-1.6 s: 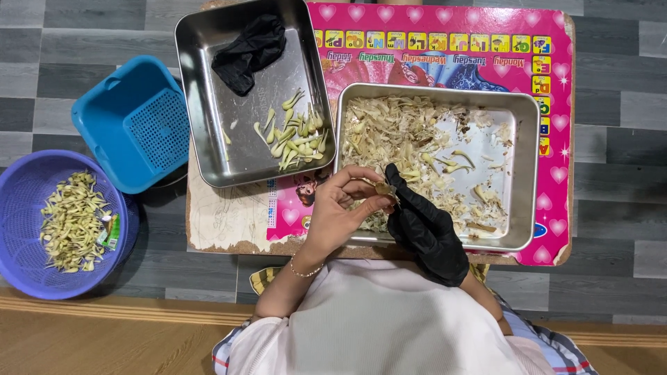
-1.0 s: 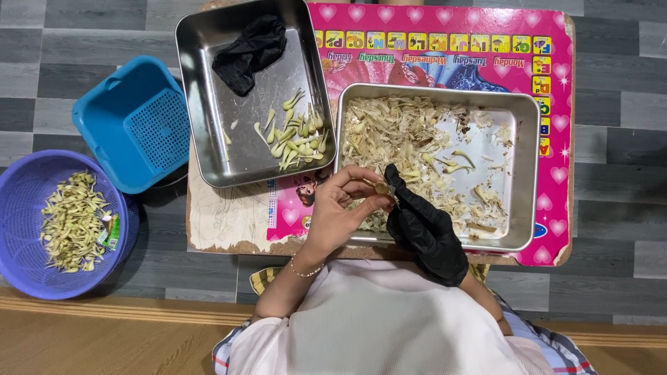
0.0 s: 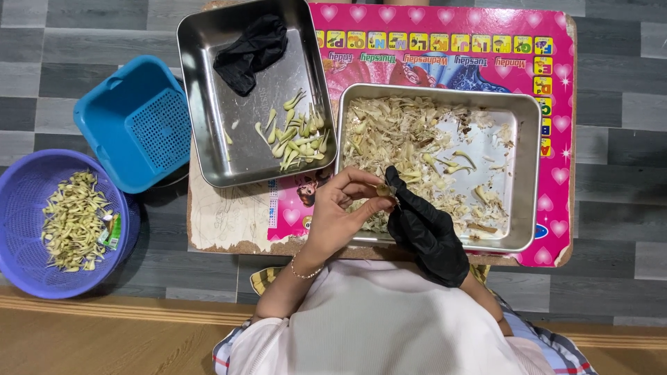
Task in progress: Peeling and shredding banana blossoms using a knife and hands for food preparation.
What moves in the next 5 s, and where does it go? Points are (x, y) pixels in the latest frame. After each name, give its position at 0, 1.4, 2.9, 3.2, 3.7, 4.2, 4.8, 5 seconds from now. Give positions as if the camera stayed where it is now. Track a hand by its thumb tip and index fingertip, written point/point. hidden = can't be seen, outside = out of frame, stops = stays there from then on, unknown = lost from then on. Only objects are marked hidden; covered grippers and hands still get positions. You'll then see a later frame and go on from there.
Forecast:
small knife with yellow handle: (397, 204) (397, 205) (398, 192) (388, 196) (387, 196) (418, 186) (397, 195) (412, 188)
pale garlic-like bud with papery skin: (384, 191) (384, 192) (378, 182) (376, 175) (374, 178) (378, 179) (381, 186) (374, 181)
left hand: (394, 202)/(384, 181) (393, 203)/(384, 183) (382, 187)/(380, 170) (377, 185)/(378, 169) (378, 185)/(383, 169) (378, 184)/(380, 172) (380, 187)/(387, 184) (374, 184)/(383, 177)
right hand: (399, 218)/(391, 191) (399, 217)/(393, 190) (401, 208)/(396, 179) (389, 218)/(385, 190) (395, 218)/(392, 187) (415, 207)/(409, 179) (407, 217)/(399, 174) (419, 206)/(407, 174)

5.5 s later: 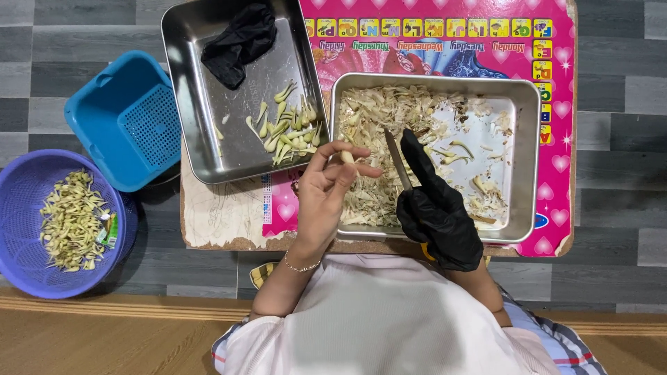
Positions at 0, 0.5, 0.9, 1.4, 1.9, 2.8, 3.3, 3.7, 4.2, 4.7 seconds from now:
small knife with yellow handle: (404, 179) (388, 184) (395, 184) (466, 164) (480, 175) (472, 169) (483, 171) (416, 189) (427, 182) (417, 180)
pale garlic-like bud with papery skin: (347, 158) (361, 173) (367, 176) hidden hidden hidden hidden hidden hidden hidden
pale garlic-like bud with long stem: (410, 165) (410, 165) (410, 165) (410, 165) (410, 165) (410, 165) (405, 167) (401, 169) (378, 173) (380, 184)
left hand: (354, 166)/(352, 148) (368, 178)/(360, 163) (373, 180)/(369, 173) (294, 146)/(299, 126) (352, 134)/(360, 128) (385, 143)/(405, 122) (419, 161)/(418, 157) (404, 187)/(409, 172) (393, 183)/(382, 162) (395, 189)/(387, 175)
right hand: (408, 202)/(404, 152) (398, 204)/(387, 176) (408, 201)/(393, 181) (482, 164)/(452, 174) (494, 184)/(458, 180) (475, 185)/(467, 152) (483, 188)/(474, 157) (436, 205)/(420, 164) (433, 191)/(410, 163) (427, 195)/(414, 163)

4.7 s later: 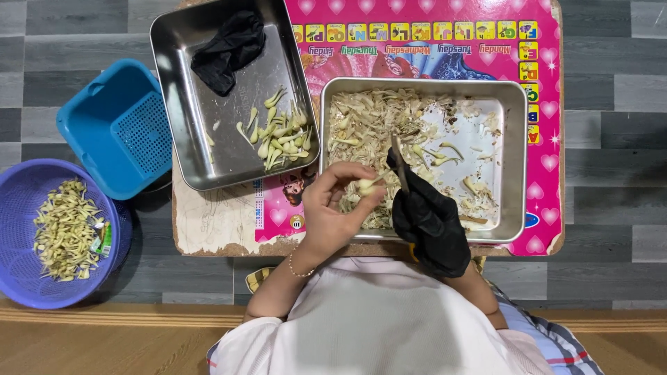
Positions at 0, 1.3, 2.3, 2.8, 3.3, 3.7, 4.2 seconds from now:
small knife with yellow handle: (403, 181) (406, 172) (403, 182) (401, 190) (404, 187) (388, 198) (389, 201)
pale garlic-like bud with long stem: (367, 185) (429, 227) (365, 167) (366, 166) (363, 161) stops
left hand: (382, 190)/(374, 176) (409, 233)/(418, 227) (372, 175)/(363, 153) (374, 173)/(372, 150) (366, 167)/(370, 142) (369, 170)/(371, 144) (362, 167)/(366, 143)
right hand: (414, 196)/(401, 165) (414, 194)/(402, 165) (415, 200)/(396, 171) (421, 199)/(389, 181) (435, 184)/(393, 191) (404, 213)/(386, 195) (404, 215)/(384, 188)

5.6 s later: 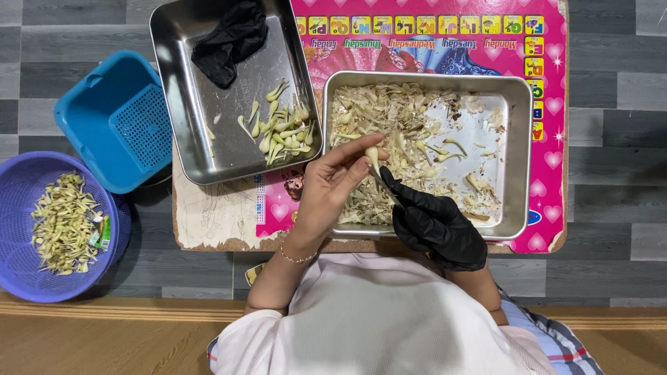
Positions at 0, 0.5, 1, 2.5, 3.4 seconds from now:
right hand: (408, 215)/(391, 189) (409, 213)/(392, 185) (408, 211)/(391, 188) (401, 210)/(383, 186) (415, 198)/(391, 182)

